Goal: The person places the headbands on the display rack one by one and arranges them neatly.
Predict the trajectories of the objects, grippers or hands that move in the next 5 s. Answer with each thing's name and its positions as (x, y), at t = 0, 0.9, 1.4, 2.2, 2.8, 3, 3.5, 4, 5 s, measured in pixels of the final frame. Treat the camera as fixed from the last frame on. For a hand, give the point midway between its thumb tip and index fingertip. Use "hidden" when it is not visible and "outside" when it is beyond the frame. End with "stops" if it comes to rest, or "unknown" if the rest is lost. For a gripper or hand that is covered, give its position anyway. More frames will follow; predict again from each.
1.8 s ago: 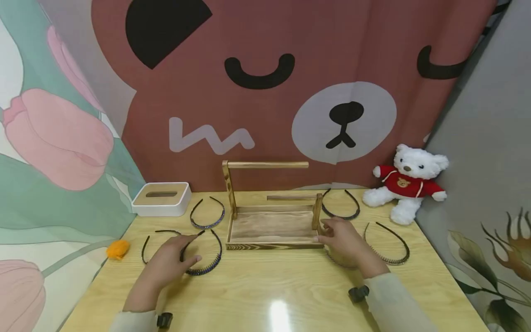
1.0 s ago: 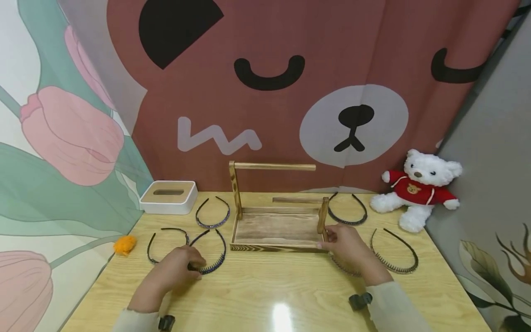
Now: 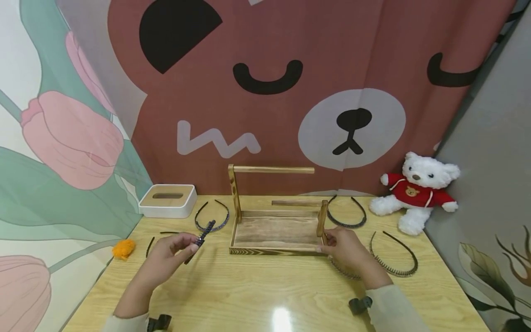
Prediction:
navy beaded headband: (201, 240) (206, 209) (210, 163) (225, 150) (236, 170) (241, 176) (248, 181) stops
left hand: (201, 245) (200, 202) (201, 153) (218, 139) (231, 161) (237, 168) (246, 174) (249, 174) (199, 231)

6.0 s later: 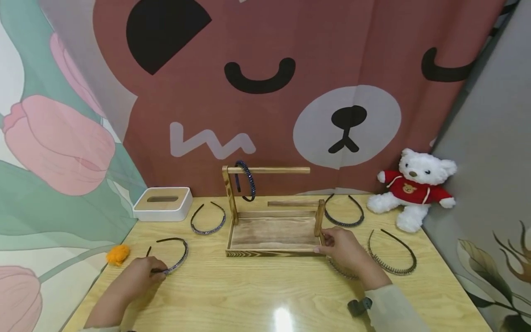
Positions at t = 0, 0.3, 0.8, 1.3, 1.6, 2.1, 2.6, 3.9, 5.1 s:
blue rhinestone headband: (168, 256) (181, 247) (180, 230) (186, 180) (190, 158) (218, 151) (224, 153) (235, 178) (239, 181)
left hand: (168, 275) (176, 259) (176, 224) (178, 182) (182, 161) (209, 154) (220, 158) (236, 182) (238, 184)

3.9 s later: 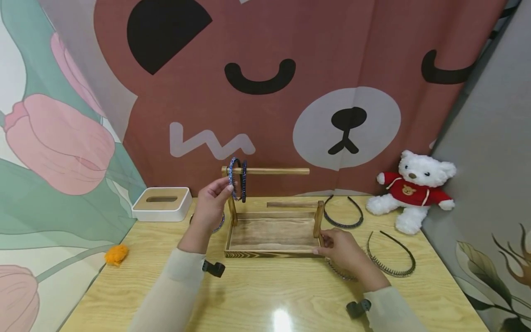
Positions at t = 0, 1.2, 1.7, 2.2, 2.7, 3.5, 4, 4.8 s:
blue rhinestone headband: (220, 222) (220, 222) (220, 222) (208, 219) (207, 222) (195, 221) (188, 210) (191, 162)
left hand: (235, 182) (238, 185) (210, 214) (203, 231) (202, 237) (193, 222) (183, 202) (181, 156)

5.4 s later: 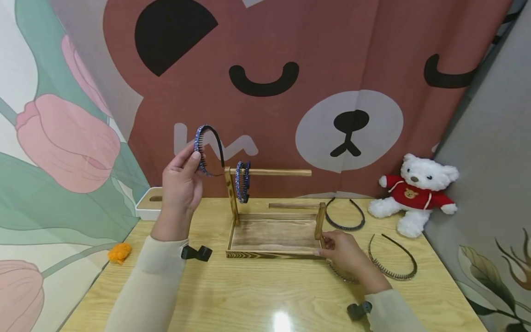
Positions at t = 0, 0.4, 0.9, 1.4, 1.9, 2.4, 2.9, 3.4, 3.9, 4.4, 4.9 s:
blue rhinestone headband: (209, 150) (219, 151) (226, 164) (231, 180) stops
left hand: (199, 146) (211, 147) (223, 162) (231, 178) (233, 181) (231, 182) (233, 218) (236, 238) stops

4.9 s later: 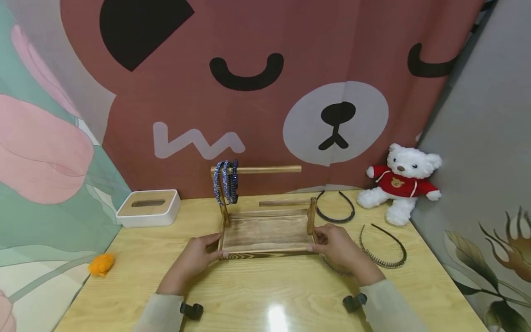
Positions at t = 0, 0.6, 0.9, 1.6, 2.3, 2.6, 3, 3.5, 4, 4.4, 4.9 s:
champagne beaded black headband: (383, 245) (383, 245) (383, 245) (384, 246) (386, 239) (381, 233) (364, 202) (354, 169) (321, 170) (279, 172) (249, 180)
right hand: (312, 239) (337, 246) (362, 256) (401, 267) (396, 254) (389, 230) (378, 199) (369, 163) (331, 161) (284, 165) (253, 174)

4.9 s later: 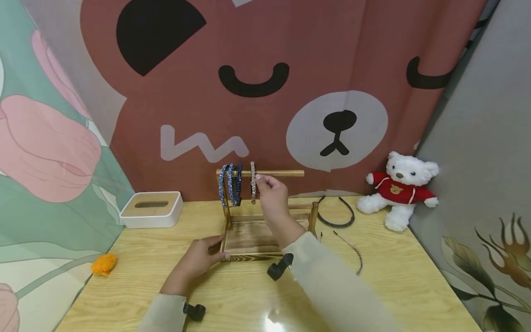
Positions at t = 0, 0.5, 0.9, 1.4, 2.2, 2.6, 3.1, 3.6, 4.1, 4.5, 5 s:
pink beaded headband: (346, 252) (346, 252) (346, 252) (346, 252) (341, 256) (342, 257) (356, 241) (362, 214) (359, 184) (352, 185) (313, 177)
right hand: (257, 177) (249, 179) (250, 180) (310, 200) (358, 275) (359, 276) (369, 254) (369, 205) (370, 176) (362, 177) (313, 170)

